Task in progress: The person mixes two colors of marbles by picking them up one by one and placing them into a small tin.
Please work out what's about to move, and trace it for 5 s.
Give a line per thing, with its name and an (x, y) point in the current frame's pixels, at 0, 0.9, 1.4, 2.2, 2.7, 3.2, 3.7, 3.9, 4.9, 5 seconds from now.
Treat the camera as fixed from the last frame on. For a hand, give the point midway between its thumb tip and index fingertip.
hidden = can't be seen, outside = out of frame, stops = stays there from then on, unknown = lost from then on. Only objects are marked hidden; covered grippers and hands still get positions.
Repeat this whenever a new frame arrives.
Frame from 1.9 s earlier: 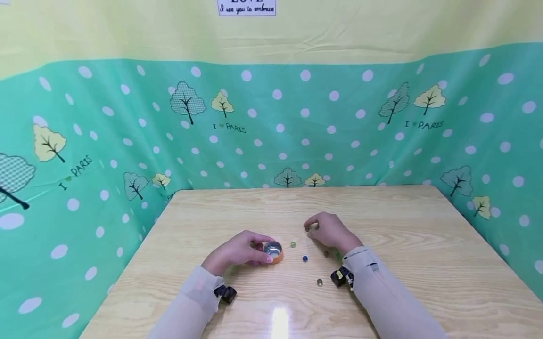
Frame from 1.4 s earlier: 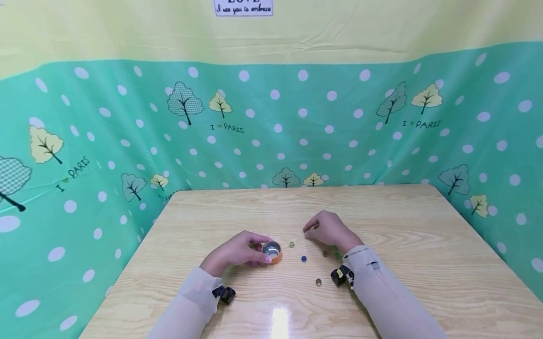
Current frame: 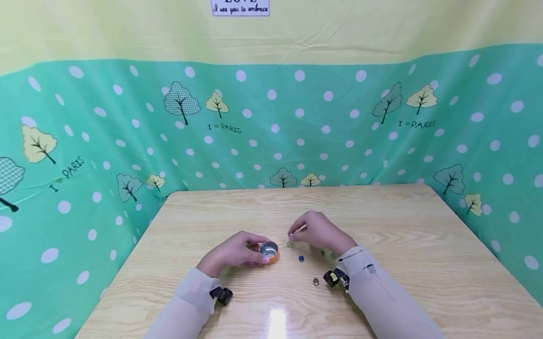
dark glass marble: (289, 235) (279, 237) (274, 241) (271, 245) (270, 245) (269, 248) hidden hidden hidden hidden
right hand: (286, 239) (274, 241) (270, 245) (267, 249) (267, 249) (268, 248) (271, 242) (273, 239) (286, 237) (285, 239)

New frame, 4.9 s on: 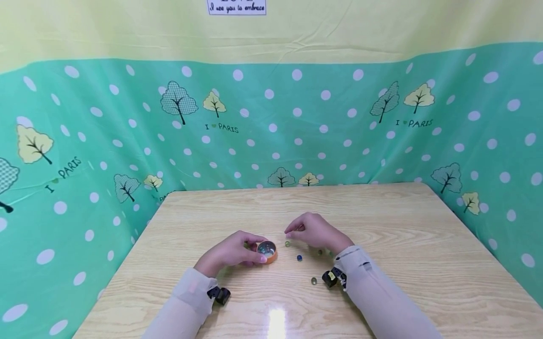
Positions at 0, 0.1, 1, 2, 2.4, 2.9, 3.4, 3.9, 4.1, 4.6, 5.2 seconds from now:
pale yellow-green glass marble: (288, 244) (288, 244) (287, 244) (286, 244) (285, 243) (282, 241) (279, 240) (278, 242) (276, 242) (274, 245) (272, 248)
right hand: (283, 237) (283, 239) (285, 247) (284, 249) (282, 246) (279, 244) (276, 243) (275, 245) (274, 246) (272, 248) (270, 251)

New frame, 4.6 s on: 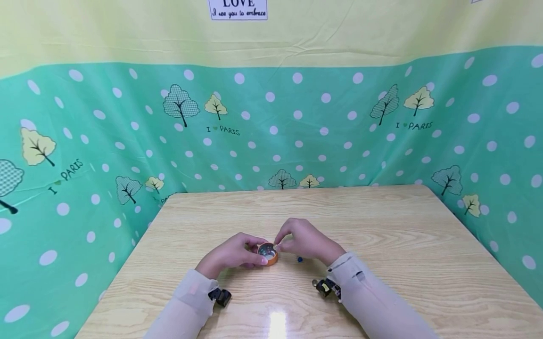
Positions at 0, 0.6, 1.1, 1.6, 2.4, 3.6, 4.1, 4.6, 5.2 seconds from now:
right hand: (273, 249) (271, 252) (270, 254) (269, 255) (270, 255) (278, 251) (287, 247) (298, 243) (316, 238)

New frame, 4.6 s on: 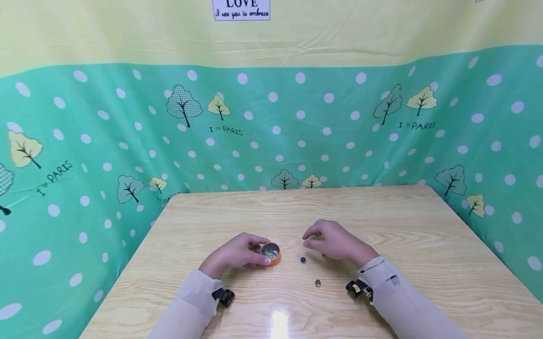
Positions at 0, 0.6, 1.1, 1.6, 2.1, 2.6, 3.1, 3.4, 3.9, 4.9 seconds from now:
clear greenish glass marble: hidden (334, 248) (334, 248) (333, 247) (333, 246) (331, 245) (329, 243) (326, 241) (323, 235) (307, 234)
right hand: (301, 243) (319, 238) (325, 242) (329, 248) (330, 249) (329, 247) (327, 246) (325, 245) (321, 238) (304, 236)

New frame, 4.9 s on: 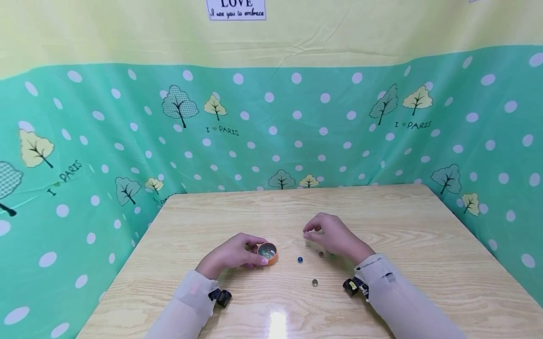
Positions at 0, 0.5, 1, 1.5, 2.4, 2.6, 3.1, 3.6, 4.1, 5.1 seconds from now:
clear greenish glass marble: (304, 234) (294, 236) (287, 237) (282, 239) (273, 245) (272, 246) (270, 249) (270, 250) (270, 250) hidden
right hand: (301, 236) (291, 239) (284, 240) (278, 242) (270, 247) (269, 249) (268, 251) (268, 253) (269, 253) (274, 252)

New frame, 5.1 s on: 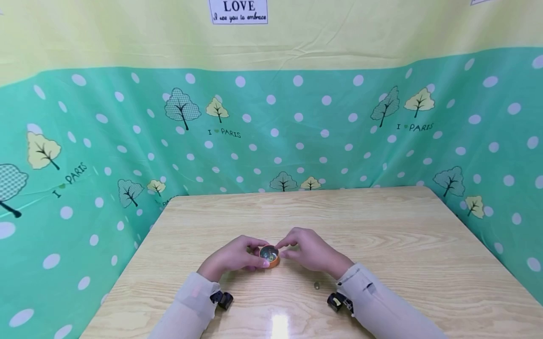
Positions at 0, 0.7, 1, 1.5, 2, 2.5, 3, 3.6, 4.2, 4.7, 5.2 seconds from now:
green glass marble: hidden hidden hidden hidden hidden (334, 257) (334, 257) (334, 254) (328, 245) (326, 242) (325, 248)
right hand: (275, 254) (285, 253) (291, 252) (300, 249) (310, 248) (319, 251) (326, 262) (328, 260) (324, 251) stops

